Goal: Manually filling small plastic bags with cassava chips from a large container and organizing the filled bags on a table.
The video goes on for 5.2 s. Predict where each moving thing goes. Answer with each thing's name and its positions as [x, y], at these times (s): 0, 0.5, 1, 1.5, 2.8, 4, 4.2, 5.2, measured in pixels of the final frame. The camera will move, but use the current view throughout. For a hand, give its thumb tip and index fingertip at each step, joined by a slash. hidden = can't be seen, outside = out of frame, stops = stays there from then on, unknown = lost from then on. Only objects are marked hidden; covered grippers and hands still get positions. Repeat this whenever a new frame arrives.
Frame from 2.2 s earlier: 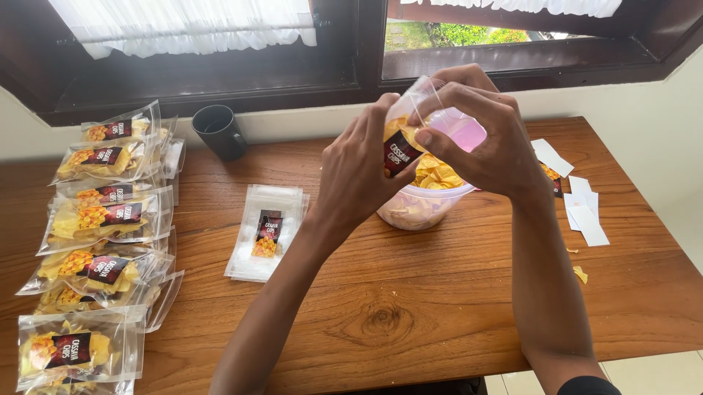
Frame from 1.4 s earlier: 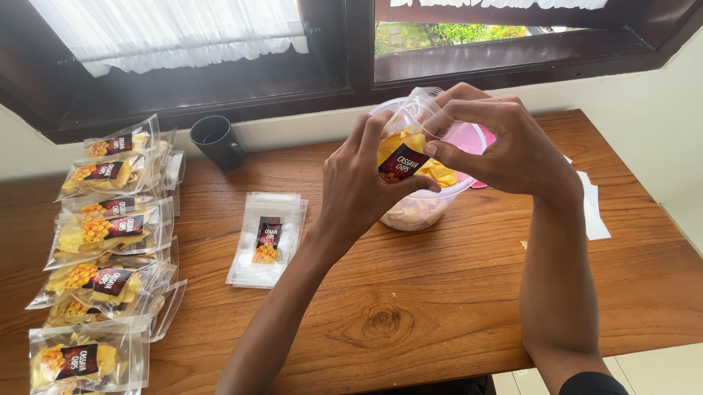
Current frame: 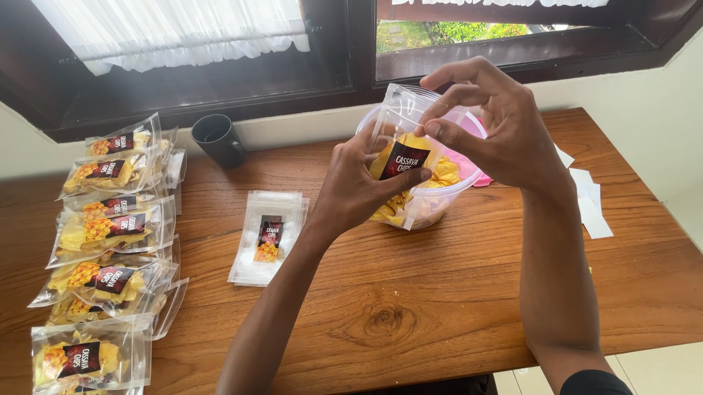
clear bag filled with cassava chips: [402, 158] [403, 158] [396, 157] [395, 160] [388, 167] [284, 196] [256, 245] [92, 201]
left hand: [431, 174]/[407, 137] [431, 163]/[418, 134] [423, 153]/[413, 133] [386, 124]/[389, 114] [361, 116]/[388, 134] [187, 205]/[178, 185] [152, 266]/[150, 254] [274, 289]/[273, 281]
right hand: [424, 128]/[431, 90] [418, 126]/[419, 107] [433, 115]/[430, 69] [411, 108]/[409, 109] [403, 118]/[400, 132] [318, 194]/[322, 178] [284, 243]/[281, 232] [239, 187]/[248, 180]

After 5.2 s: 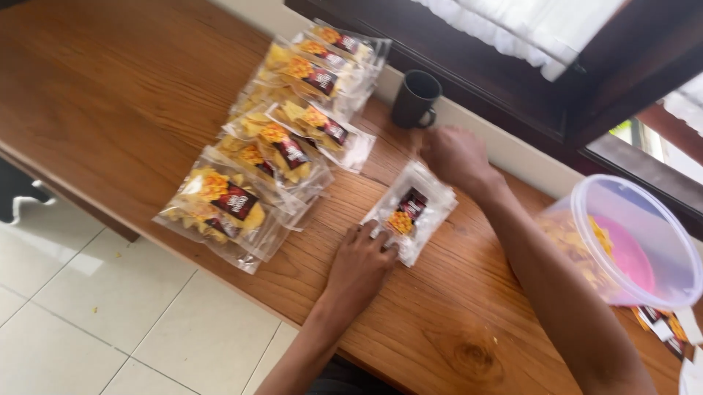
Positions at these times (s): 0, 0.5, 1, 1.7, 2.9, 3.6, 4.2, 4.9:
clear labeled zip bag: [409, 211] [413, 210] [595, 187] outside outside outside outside outside
left hand: [394, 259]/[396, 250] [402, 259]/[399, 246] outside/[638, 234] outside outside outside outside/[699, 221] [694, 212]/[663, 220]
right hand: [420, 152]/[426, 151] [438, 189]/[439, 185] [652, 229]/[652, 209] outside outside outside outside outside

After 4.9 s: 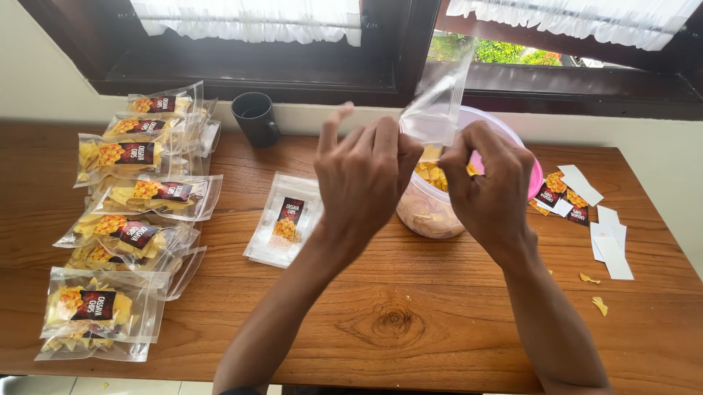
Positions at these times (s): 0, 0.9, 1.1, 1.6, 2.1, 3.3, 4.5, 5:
clear labeled zip bag: [437, 110] [427, 144] [417, 152] [403, 153] [368, 166] [372, 183] [370, 183] [370, 177]
handful of yellow cassava chips: hidden hidden hidden hidden hidden hidden [453, 176] [458, 158]
left hand: [402, 134]/[395, 150] [460, 202]/[453, 101] [401, 119]/[420, 102] [459, 183]/[448, 120] [416, 206]/[412, 138] [415, 231]/[404, 158] [413, 226]/[401, 156] [412, 212]/[396, 148]
right hand: [448, 139]/[457, 162] [461, 157]/[460, 154] [432, 177]/[440, 131] [445, 174]/[439, 139] [459, 173]/[460, 156] [467, 185]/[460, 176] [461, 205]/[447, 187] [454, 159]/[446, 133]

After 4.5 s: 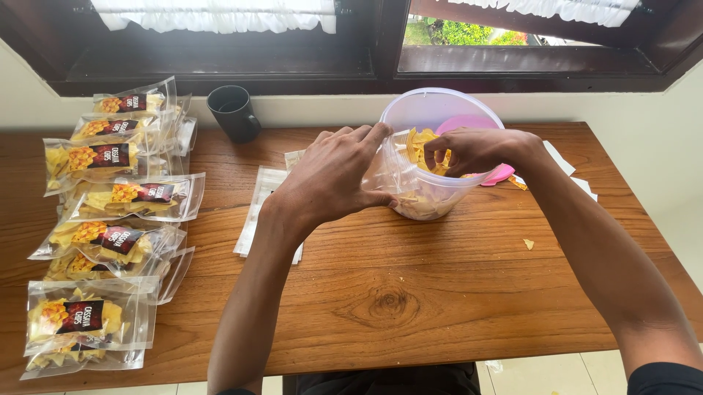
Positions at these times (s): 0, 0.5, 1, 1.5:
clear labeled zip bag: [357, 168] [357, 162] [377, 146] [386, 153]
handful of yellow cassava chips: [436, 157] [441, 138] [444, 91] [413, 145]
left hand: [402, 206]/[386, 138] [401, 193]/[380, 132] [427, 158]/[387, 113] [431, 156]/[396, 107]
right hand: [446, 184]/[430, 168] [437, 139]/[427, 115] [451, 93]/[462, 74] [436, 113]/[420, 111]

